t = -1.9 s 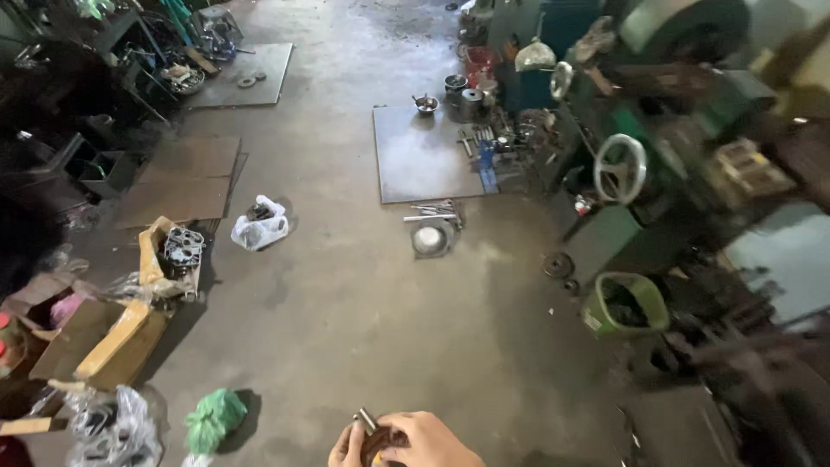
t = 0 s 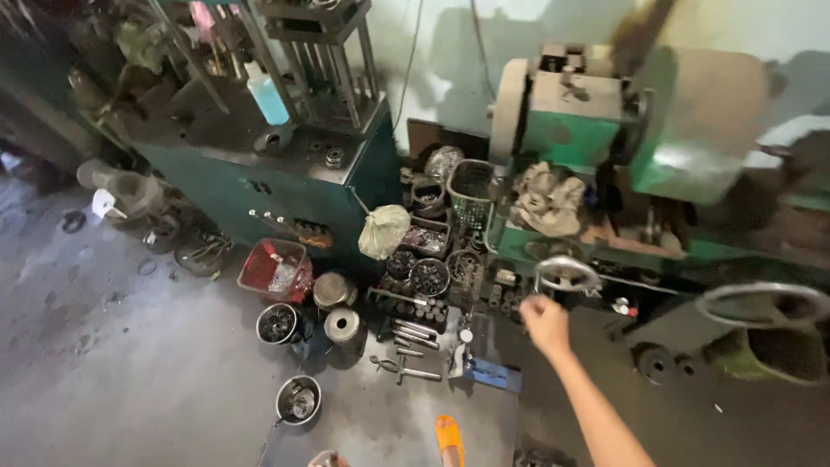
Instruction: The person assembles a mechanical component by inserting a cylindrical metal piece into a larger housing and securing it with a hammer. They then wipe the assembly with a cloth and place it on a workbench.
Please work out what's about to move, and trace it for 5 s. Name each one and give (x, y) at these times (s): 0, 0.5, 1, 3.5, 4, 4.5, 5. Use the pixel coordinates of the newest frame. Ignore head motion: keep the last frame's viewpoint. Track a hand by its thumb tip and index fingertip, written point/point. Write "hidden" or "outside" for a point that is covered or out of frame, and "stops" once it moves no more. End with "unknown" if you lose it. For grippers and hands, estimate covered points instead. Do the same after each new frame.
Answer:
olive-grey cloth rag: (547, 200) (547, 200) (459, 289) hidden (375, 420) (396, 450) (403, 449)
right hand: (523, 306)/(524, 306) (567, 200)/(564, 193) (499, 238)/(500, 227) unknown

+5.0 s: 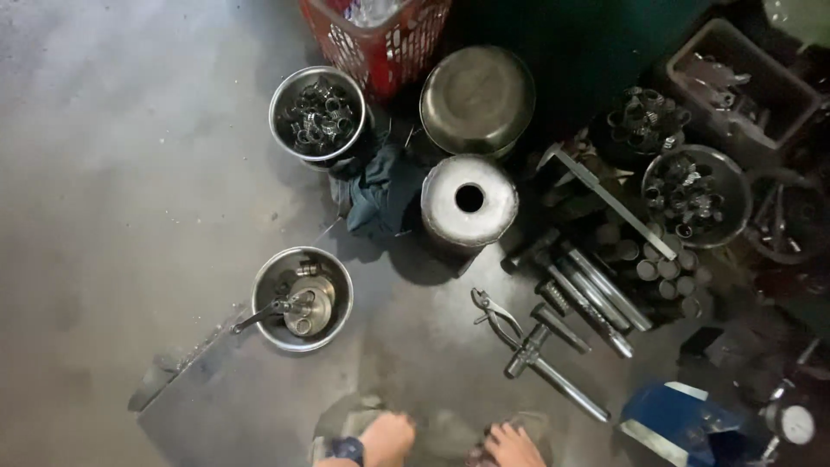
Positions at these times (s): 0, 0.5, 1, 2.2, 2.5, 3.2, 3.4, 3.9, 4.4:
short steel cylindrical pin: hidden hidden (410, 372) (464, 364) stops
hollow steel cylinder housing with top hole: (468, 204) (468, 204) (479, 187) (476, 266) stops
crankshaft half (steel disc with shaft): (306, 307) (306, 307) (306, 307) (306, 307) (297, 289) (292, 296) (294, 292) (433, 346) (610, 290)
left hand: (400, 438)/(403, 422) (431, 428)/(437, 415) (435, 368)/(433, 374) (298, 327)/(280, 318) (317, 312)/(299, 311) (302, 305)/(288, 300) (298, 298)/(288, 297) (402, 371)/(402, 339) (415, 302)/(417, 284)
right hand: (488, 453)/(491, 435) (465, 365)/(466, 349) (437, 224)/(456, 160) (458, 377)/(468, 358) (457, 379)/(473, 354) (465, 369)/(472, 346) (456, 375)/(458, 349) (497, 352)/(423, 317) (579, 333)/(645, 243)

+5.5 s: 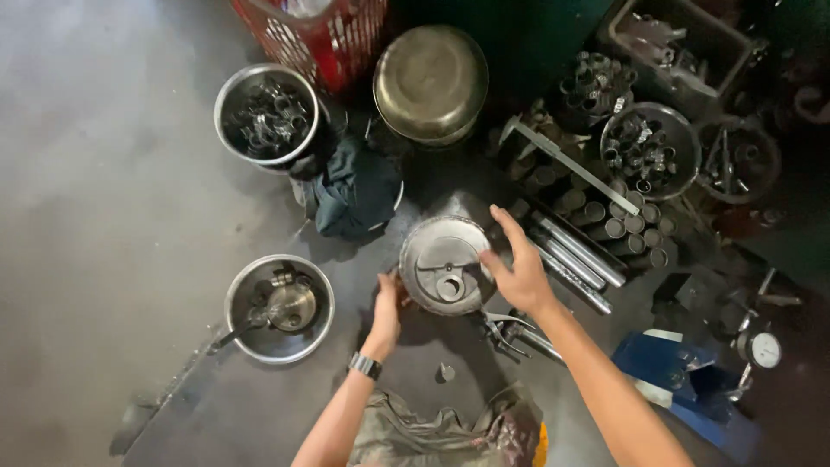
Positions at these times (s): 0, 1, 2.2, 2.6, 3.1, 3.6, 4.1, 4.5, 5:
crankshaft half (steel disc with shaft): (446, 269) (447, 265) (446, 264) (445, 260) (436, 260) (381, 338) (281, 349) (286, 330) (288, 338)
left hand: (390, 279)/(404, 264) (391, 261)/(412, 261) (392, 276)/(385, 264) (406, 275)/(385, 249) (411, 307)/(395, 283) (363, 380)/(367, 337) (290, 362)/(277, 367) (287, 347)/(276, 353) (401, 317)/(397, 304)
right hand: (471, 269)/(482, 218) (480, 231)/(473, 217) (480, 232)/(473, 219) (452, 265)/(472, 222) (434, 289)/(450, 227) (400, 376)/(402, 286) (432, 306)/(437, 269) (399, 307)/(419, 247) (416, 290)/(438, 227)

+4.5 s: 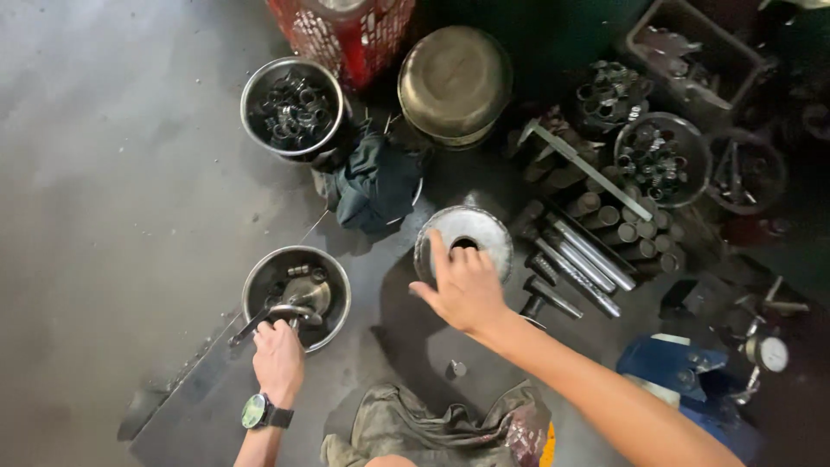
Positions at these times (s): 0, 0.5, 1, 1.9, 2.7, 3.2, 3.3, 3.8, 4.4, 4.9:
hollow steel cylinder housing with top hole: (463, 249) (472, 248) (469, 270) (534, 286) (541, 283) (533, 280) (532, 277) (534, 284) (463, 280) (434, 282)
left hand: (296, 329)/(285, 335) (412, 303)/(407, 291) (436, 287)/(443, 283) (416, 339)/(414, 328) (445, 337)/(445, 319) (452, 336)/(449, 323) (453, 336)/(448, 326) (319, 296)/(345, 290) (424, 301)/(425, 285) (384, 297)/(389, 283)
right hand: (415, 287)/(437, 229) (430, 272)/(453, 213) (465, 294)/(505, 232) (589, 269)/(587, 264) (594, 263)/(590, 260) (585, 260)/(583, 257) (585, 259)/(583, 256) (583, 262)/(584, 257) (482, 267)/(510, 239) (401, 293)/(419, 246)

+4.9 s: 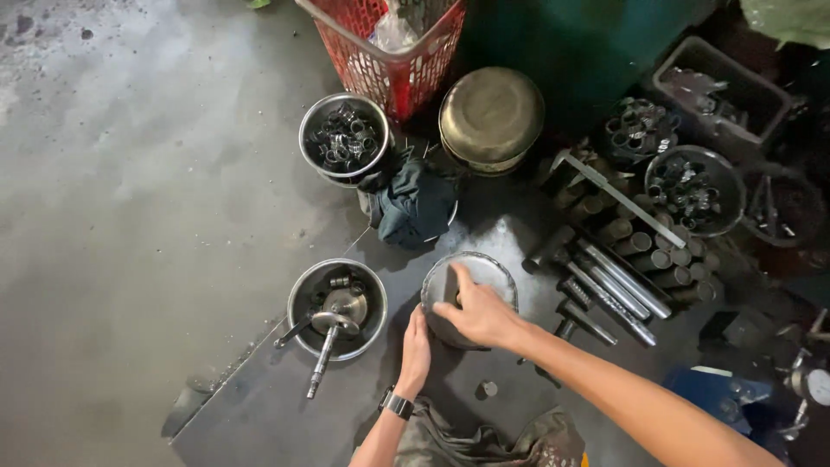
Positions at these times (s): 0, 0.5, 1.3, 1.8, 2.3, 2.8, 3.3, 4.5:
hollow steel cylinder housing with top hole: (469, 298) (461, 297) (485, 284) (491, 287) stops
crankshaft half (steel disc with shaft): (335, 324) (335, 324) (335, 324) (335, 324) (321, 339) (456, 321) (556, 284) (509, 297)
left hand: (418, 312)/(421, 300) (455, 340)/(424, 304) (472, 324)/(435, 288) (423, 354)/(405, 330) (320, 358)/(318, 355) (448, 348)/(452, 307) (505, 300)/(506, 256) (518, 333)/(506, 266)
right hand: (441, 307)/(457, 262) (475, 292)/(477, 239) (496, 275)/(493, 228) (465, 281)/(471, 261) (422, 355)/(429, 345) (453, 371)/(453, 268) (545, 326)/(559, 243) (645, 324)/(647, 321)

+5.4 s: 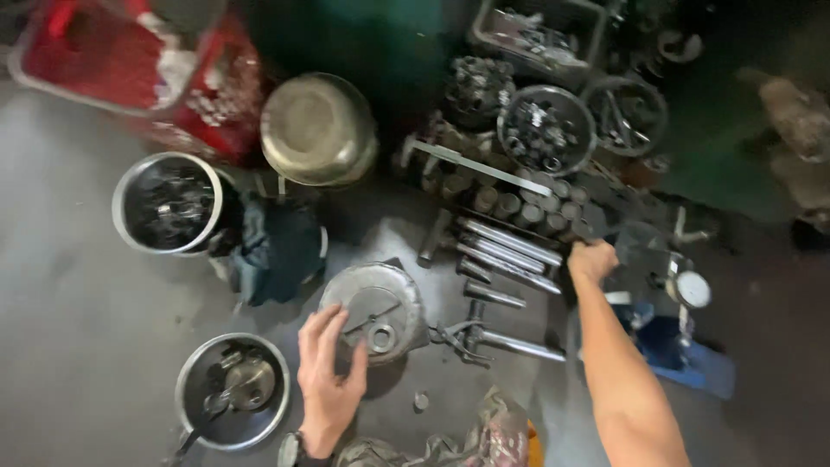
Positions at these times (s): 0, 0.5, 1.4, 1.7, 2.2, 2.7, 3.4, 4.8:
ribbed steel punch rod: (475, 271) (475, 271) (470, 263) (475, 266) (496, 232) (406, 403) (395, 426) (411, 373)
small dark metal piece: hidden hidden hidden (320, 329) (342, 317) (359, 305) stops
left hand: (362, 343)/(343, 313) (378, 347)/(371, 323) (307, 327)/(310, 305) (318, 331)/(320, 315) (343, 325)/(337, 314) (363, 318)/(356, 305) stops

